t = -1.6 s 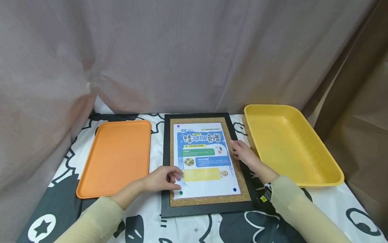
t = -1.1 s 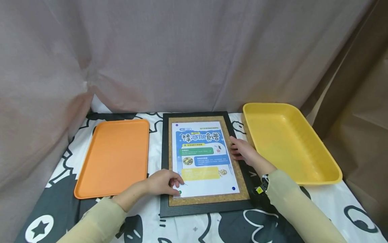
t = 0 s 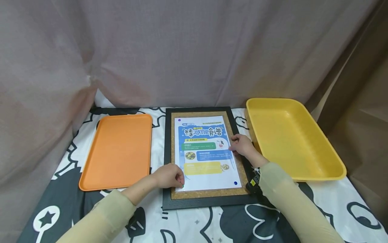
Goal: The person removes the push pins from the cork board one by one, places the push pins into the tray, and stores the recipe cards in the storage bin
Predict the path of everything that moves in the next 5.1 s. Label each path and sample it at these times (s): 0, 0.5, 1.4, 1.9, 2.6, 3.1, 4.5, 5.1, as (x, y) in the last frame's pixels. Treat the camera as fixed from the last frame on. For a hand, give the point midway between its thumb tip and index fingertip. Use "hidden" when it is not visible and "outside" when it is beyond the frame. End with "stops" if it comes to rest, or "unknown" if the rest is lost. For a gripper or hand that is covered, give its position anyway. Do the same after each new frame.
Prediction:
green push pin: (182, 186) (183, 186) (179, 167) (165, 148) (145, 135) (134, 131) hidden hidden
left hand: (189, 185) (189, 186) (185, 165) (171, 148) (152, 135) (141, 131) (140, 133) (149, 111)

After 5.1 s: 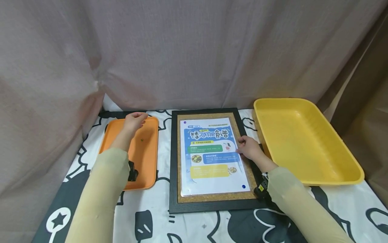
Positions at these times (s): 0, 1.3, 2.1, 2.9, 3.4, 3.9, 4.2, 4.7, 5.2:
purple push pin: (185, 122) (185, 122) (185, 122) (181, 122) (176, 121) (163, 121) (158, 123) (147, 134) (143, 143)
left hand: (154, 114) (190, 119) (190, 123) (188, 121) (183, 121) (170, 121) (163, 123) (153, 134) (149, 143)

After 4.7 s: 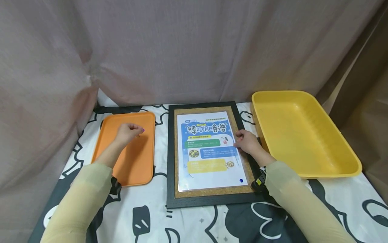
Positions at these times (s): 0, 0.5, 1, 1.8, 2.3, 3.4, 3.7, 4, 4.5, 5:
purple push pin: (144, 130) (140, 140) (140, 141) stops
left hand: (150, 130) (147, 140) (145, 142) (156, 129) (189, 131) (238, 165) (245, 172) (247, 177) stops

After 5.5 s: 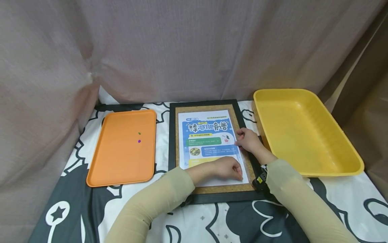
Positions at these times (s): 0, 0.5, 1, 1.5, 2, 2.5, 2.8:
blue push pin: (241, 179) (235, 163) (222, 153) (204, 146) (186, 141) (177, 139) hidden
left hand: (247, 178) (241, 163) (228, 152) (210, 146) (193, 141) (183, 139) unknown

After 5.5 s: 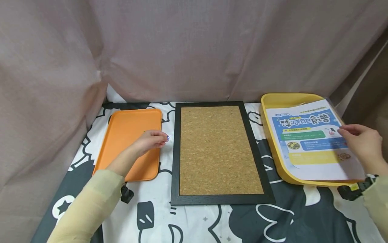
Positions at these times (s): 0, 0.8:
blue push pin: (168, 138) (146, 142)
left hand: (174, 138) (153, 142)
right hand: (348, 129) (304, 127)

